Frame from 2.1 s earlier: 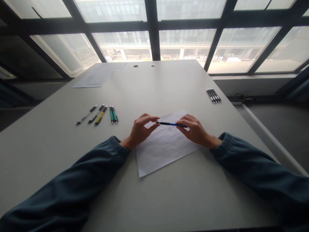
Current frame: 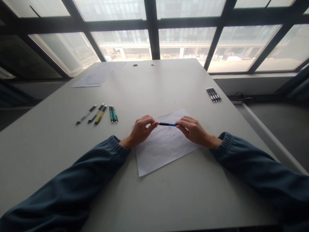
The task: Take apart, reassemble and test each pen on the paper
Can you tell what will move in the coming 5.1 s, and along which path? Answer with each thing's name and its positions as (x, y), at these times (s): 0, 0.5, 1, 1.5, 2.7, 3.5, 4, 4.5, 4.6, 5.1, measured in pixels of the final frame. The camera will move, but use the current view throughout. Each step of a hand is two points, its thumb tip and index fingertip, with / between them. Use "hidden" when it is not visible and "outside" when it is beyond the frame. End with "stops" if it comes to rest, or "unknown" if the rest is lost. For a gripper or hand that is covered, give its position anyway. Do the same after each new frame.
blue pen with black grip: (172, 125) (172, 124) (171, 126) (172, 125) (172, 125) (188, 120) (195, 119) (193, 112) (188, 114) (193, 114)
left hand: (159, 124)/(156, 128) (161, 126)/(161, 120) (158, 123)/(154, 132) (161, 126)/(159, 124) (161, 126)/(161, 124) (162, 131)/(164, 129) (161, 129)/(165, 125) (163, 138)/(169, 129) stops
right hand: (177, 127)/(174, 127) (178, 127)/(174, 127) (177, 129)/(174, 128) (177, 128)/(174, 127) (179, 126)/(174, 122) (193, 106)/(190, 112) (204, 99)/(204, 113) (201, 100)/(188, 108) (201, 100)/(186, 109) (191, 109)/(191, 111)

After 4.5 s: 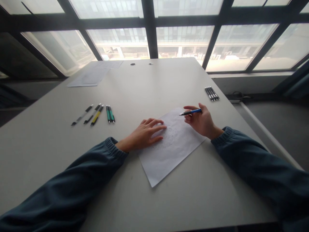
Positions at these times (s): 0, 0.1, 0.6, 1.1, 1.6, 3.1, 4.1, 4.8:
blue pen with black grip: (191, 112) (187, 114) (192, 113) (189, 121) (189, 122) (173, 116) (167, 116) (187, 101)
left hand: (162, 138)/(168, 129) (162, 139)/(168, 129) (162, 138)/(169, 128) (163, 137)/(169, 127) (163, 137)/(169, 127) (161, 121)/(159, 118) (153, 114)/(152, 121) (149, 114)/(150, 113)
right hand: (200, 99)/(186, 108) (199, 100)/(185, 109) (190, 109)/(189, 111) (176, 123)/(181, 125) (177, 124)/(182, 126) (187, 111)/(181, 114) (182, 117)/(181, 116) (199, 107)/(197, 109)

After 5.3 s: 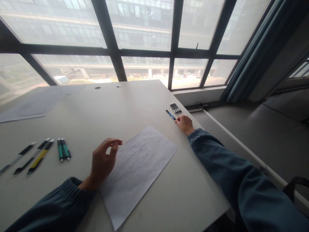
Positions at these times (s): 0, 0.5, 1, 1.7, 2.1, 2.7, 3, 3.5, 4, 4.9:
green pen with black grip: (60, 150) (60, 150) (60, 150) (60, 150) (60, 150) (60, 150) (60, 150) (60, 150) (60, 150) (69, 141)
left hand: (117, 143)/(121, 144) (120, 144)/(123, 146) (122, 144)/(125, 147) (123, 145)/(126, 148) (124, 145)/(126, 148) (130, 150)/(132, 148) (134, 156)/(137, 148) (127, 150)/(130, 144) (56, 146)/(58, 145) (75, 138)/(75, 132)
right hand: (176, 121)/(177, 122) (176, 119)/(176, 121) (175, 116)/(175, 118) (175, 115)/(175, 117) (175, 115)/(176, 116) (167, 121)/(166, 123) (155, 136)/(148, 134) (154, 139)/(151, 141) stops

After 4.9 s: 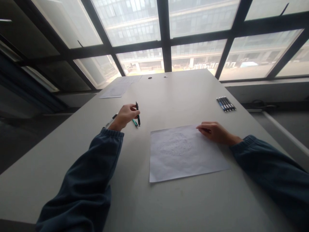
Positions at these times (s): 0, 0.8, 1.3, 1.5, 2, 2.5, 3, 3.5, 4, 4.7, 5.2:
green pen with black grip: (138, 114) (186, 128) (190, 127) stops
left hand: (140, 113)/(140, 109) (177, 129)/(173, 126) (176, 130)/(175, 127) (176, 129)/(175, 127) (176, 129)/(175, 128) stops
right hand: (200, 130)/(197, 131) (198, 132)/(197, 130) (204, 128)/(204, 126) stops

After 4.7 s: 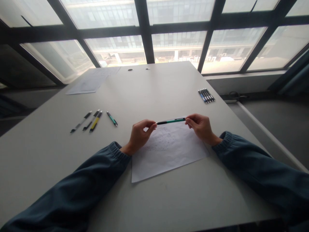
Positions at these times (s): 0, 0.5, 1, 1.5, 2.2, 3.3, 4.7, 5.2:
right hand: (185, 119)/(186, 121) (185, 119)/(186, 122) (185, 119)/(186, 122) (186, 119)/(186, 123) (186, 119)/(186, 124) (185, 119)/(186, 125) (185, 119)/(187, 128) (185, 119)/(188, 128)

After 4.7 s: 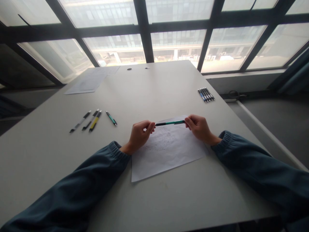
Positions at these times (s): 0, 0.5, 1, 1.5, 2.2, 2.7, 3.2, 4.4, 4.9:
left hand: (155, 123)/(154, 131) (155, 123)/(154, 131) (154, 123)/(153, 132) (154, 123)/(153, 132) (154, 123)/(153, 133) (154, 124)/(157, 128) (158, 127)/(158, 124) (157, 126)/(156, 131) (158, 128)/(158, 120)
right hand: (185, 118)/(187, 127) (185, 118)/(187, 127) (185, 118)/(187, 127) (185, 118)/(187, 128) (185, 118)/(187, 128) (181, 121)/(180, 121) (182, 120)/(182, 124) (181, 122)/(181, 121) (181, 121)/(182, 120)

